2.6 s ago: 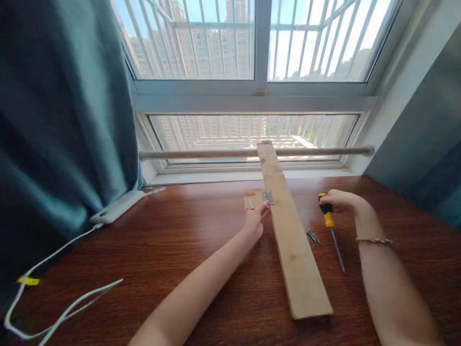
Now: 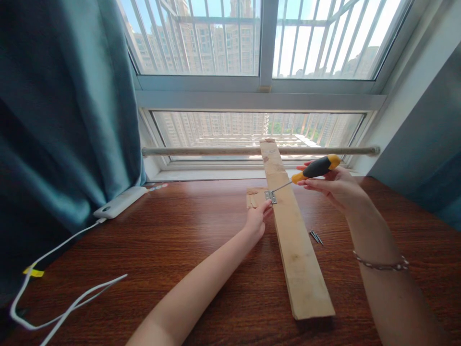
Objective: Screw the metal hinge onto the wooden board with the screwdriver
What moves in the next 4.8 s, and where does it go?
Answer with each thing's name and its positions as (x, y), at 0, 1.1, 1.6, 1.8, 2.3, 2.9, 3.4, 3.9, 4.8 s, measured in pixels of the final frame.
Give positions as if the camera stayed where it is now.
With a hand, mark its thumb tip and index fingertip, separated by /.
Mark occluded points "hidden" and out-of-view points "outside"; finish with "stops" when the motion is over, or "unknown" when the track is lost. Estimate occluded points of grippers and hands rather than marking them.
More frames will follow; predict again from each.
yellow and black screwdriver: (305, 174) hidden (323, 211) (324, 213) (326, 214) (322, 211) stops
metal screw: (313, 236) (313, 236) (313, 236) (313, 236) (313, 236) (315, 235) (286, 189) (271, 189) (269, 191)

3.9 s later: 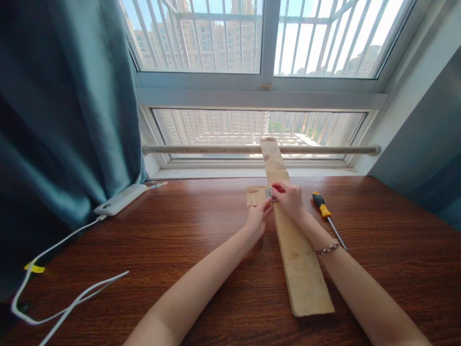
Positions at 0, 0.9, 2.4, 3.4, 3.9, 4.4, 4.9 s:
yellow and black screwdriver: (325, 211) (325, 211) (325, 193) (307, 167) (308, 171) stops
right hand: (274, 188)/(271, 189) (271, 191)/(268, 194) (320, 187)/(323, 187) (300, 170)/(309, 162) (300, 174)/(305, 168) (297, 178)/(299, 173) (295, 173)/(301, 169)

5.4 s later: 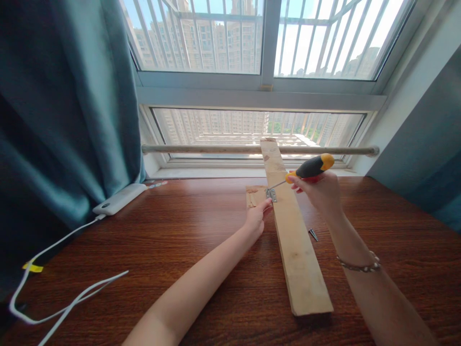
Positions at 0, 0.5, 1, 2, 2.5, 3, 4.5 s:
yellow and black screwdriver: (300, 174) (300, 174) (303, 174) (317, 172) (337, 190) (318, 206) (320, 207)
right hand: (289, 177)/(295, 178) (296, 179)/(295, 170) (293, 174)/(298, 170) (314, 162)/(317, 171) (328, 176)/(339, 175) (306, 199)/(312, 192) (315, 232)/(311, 228)

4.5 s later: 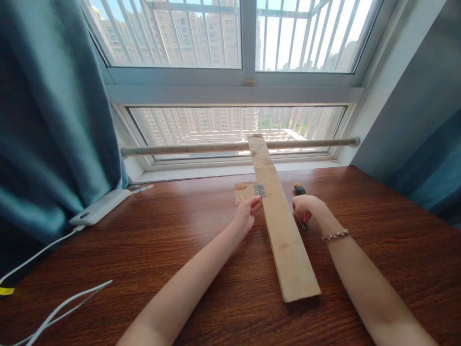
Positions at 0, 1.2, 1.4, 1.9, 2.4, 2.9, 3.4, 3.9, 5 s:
yellow and black screwdriver: (300, 192) (300, 192) (300, 192) (300, 192) (305, 202) (308, 186) (292, 165) (285, 166) (280, 172)
metal screw: (303, 225) (262, 194) (260, 194) (260, 195) hidden hidden hidden hidden hidden
right hand: (302, 222)/(299, 219) (266, 191)/(266, 194) (265, 193)/(265, 198) (262, 194)/(265, 196) (294, 190)/(298, 187) (305, 184)/(307, 188) (291, 163)/(297, 160) (283, 169)/(287, 163) (280, 178)/(283, 172)

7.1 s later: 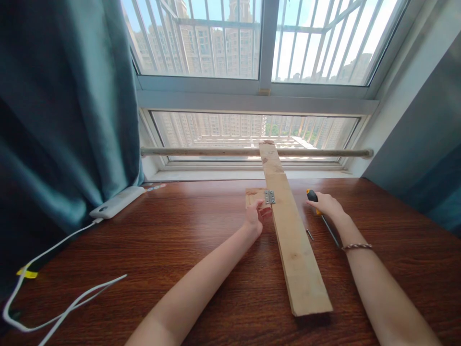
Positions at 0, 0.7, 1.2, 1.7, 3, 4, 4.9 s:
yellow and black screwdriver: (319, 210) (318, 212) (315, 208) (315, 208) (315, 208) (317, 213) (310, 177)
metal screw: (310, 235) (310, 235) (309, 234) (283, 194) (268, 200) hidden hidden
right hand: (308, 202)/(315, 199) (307, 203)/(317, 200) (311, 233)/(308, 229) (287, 192)/(286, 191) (270, 203)/(271, 208) (312, 215)/(315, 209) (309, 175)/(310, 175)

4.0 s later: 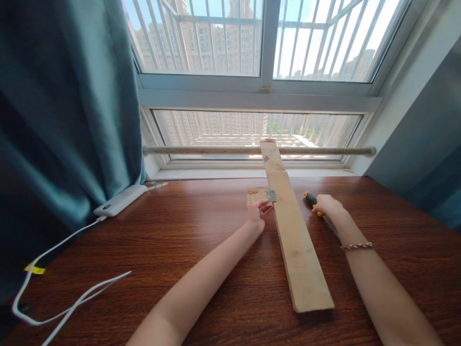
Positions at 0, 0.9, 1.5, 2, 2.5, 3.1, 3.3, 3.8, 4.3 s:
yellow and black screwdriver: (318, 210) (313, 174) (307, 176) (306, 176) (308, 177) (303, 178) (300, 181) (299, 184) (302, 177)
right hand: (314, 213)/(317, 207) (311, 173)/(312, 172) (302, 178)/(305, 174) (297, 183)/(301, 176) (295, 180)/(308, 176) (299, 185)/(299, 179) (292, 185)/(299, 187) (300, 189)/(298, 180) (296, 177)/(304, 175)

